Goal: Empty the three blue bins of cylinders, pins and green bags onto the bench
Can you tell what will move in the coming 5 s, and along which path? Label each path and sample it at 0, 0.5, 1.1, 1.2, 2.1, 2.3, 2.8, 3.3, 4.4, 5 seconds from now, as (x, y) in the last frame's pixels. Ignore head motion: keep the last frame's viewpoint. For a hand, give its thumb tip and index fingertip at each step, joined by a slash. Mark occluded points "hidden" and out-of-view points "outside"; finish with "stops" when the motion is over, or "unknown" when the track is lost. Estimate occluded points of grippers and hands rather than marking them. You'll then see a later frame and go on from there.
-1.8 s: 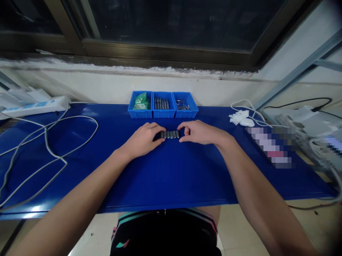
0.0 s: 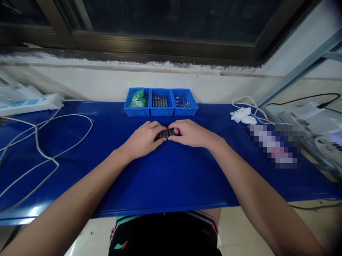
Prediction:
small dark metal cylinder: (173, 132) (174, 132) (173, 134) (173, 133) (172, 132) (173, 133) (176, 99) (164, 99) hidden hidden
right hand: (169, 137)/(170, 134) (170, 139)/(169, 132) (174, 138)/(172, 134) (173, 138)/(172, 133) (172, 138)/(172, 133) (173, 138)/(172, 133) (175, 108)/(176, 104) (159, 101)/(163, 98) (164, 90)/(164, 92) (164, 140)/(163, 130)

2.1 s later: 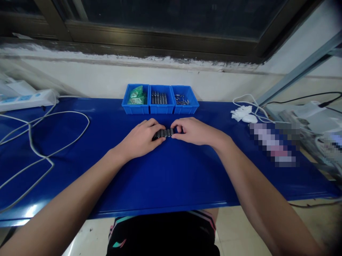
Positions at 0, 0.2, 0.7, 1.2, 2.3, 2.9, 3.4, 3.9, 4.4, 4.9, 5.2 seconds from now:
small dark metal cylinder: (172, 132) (172, 132) (177, 97) (164, 97) hidden hidden hidden hidden hidden hidden hidden
small dark metal cylinder: (169, 132) (169, 132) (169, 132) (169, 132) (169, 132) (168, 133) (168, 134) (168, 133) (168, 134) (168, 133) (173, 112)
right hand: (172, 137)/(172, 133) (172, 137)/(172, 132) (176, 107)/(176, 102) (159, 99)/(163, 96) (164, 88)/(163, 90) (163, 140)/(163, 129) (166, 141)/(163, 133) (166, 139)/(164, 133) (168, 138)/(167, 136) (168, 138)/(168, 135) (172, 116)/(168, 109)

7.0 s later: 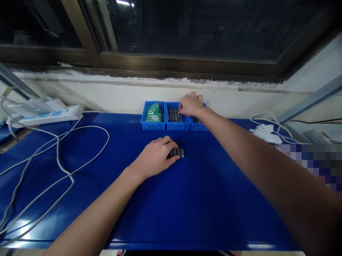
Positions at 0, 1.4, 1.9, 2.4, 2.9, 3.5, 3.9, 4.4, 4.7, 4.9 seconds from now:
small dark metal cylinder: (182, 153) (182, 152) (183, 152) (183, 153) (183, 153) (184, 154) (189, 123) (181, 108) stops
right hand: (182, 111)/(181, 112) (180, 163)/(179, 153) (182, 159)/(180, 150) (185, 160)/(182, 153) (186, 160)/(182, 152) (187, 160)/(182, 152) (190, 131)/(185, 124) (183, 114)/(182, 110) (184, 113)/(180, 111) (183, 112)/(179, 111)

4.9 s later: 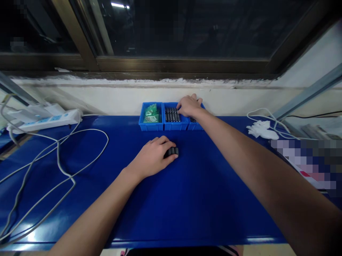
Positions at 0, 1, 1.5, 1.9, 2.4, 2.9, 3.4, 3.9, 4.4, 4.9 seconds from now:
small dark metal cylinder: (178, 110) (177, 111) (177, 110) (187, 101) (215, 114) (213, 114) stops
left hand: (177, 155)/(176, 147) (177, 156)/(176, 148) (177, 156)/(176, 147) (173, 131)/(177, 127) (174, 112)/(180, 112) (174, 113)/(179, 112) (177, 112)/(179, 112) (175, 113)/(179, 115) stops
right hand: (180, 112)/(177, 111) (179, 112)/(180, 108) (177, 111)/(179, 105) (190, 103)/(189, 103) (218, 116)/(217, 112) (216, 116)/(215, 113) stops

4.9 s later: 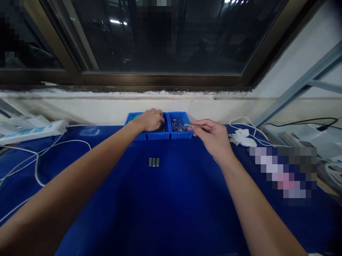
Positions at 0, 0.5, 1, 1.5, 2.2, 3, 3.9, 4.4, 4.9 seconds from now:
small dark metal cylinder: (188, 125) (188, 126) (169, 116) (161, 117) (163, 117) hidden hidden hidden hidden
left hand: (159, 122)/(164, 125) (158, 121)/(165, 121) (141, 132)/(147, 129) (133, 151)/(141, 149) (138, 154)/(145, 151) (142, 157)/(148, 151) (152, 165)/(154, 157) (153, 166)/(155, 158) (152, 166)/(153, 161)
right hand: (191, 128)/(190, 124) (191, 127)/(191, 124) (170, 119)/(166, 118) (165, 119)/(163, 120) (166, 119)/(166, 118) (158, 112)/(160, 112) (153, 169)/(158, 164) (156, 166)/(157, 162) (160, 167)/(157, 159)

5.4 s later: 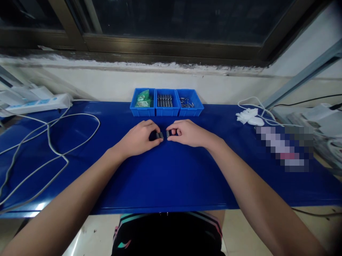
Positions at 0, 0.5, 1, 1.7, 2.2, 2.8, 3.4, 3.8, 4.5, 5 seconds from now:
small dark metal cylinder: (168, 134) (167, 133) (167, 135) (167, 134) (166, 134) (166, 134) (163, 100) (160, 99) (160, 98) hidden
right hand: (168, 139)/(165, 133) (167, 139)/(166, 136) (167, 139)/(166, 136) (167, 138)/(164, 134) (167, 138)/(163, 133) (167, 139)/(165, 132) (166, 104)/(163, 102) (161, 103)/(160, 102) (161, 102)/(159, 97) (156, 110)/(153, 107)

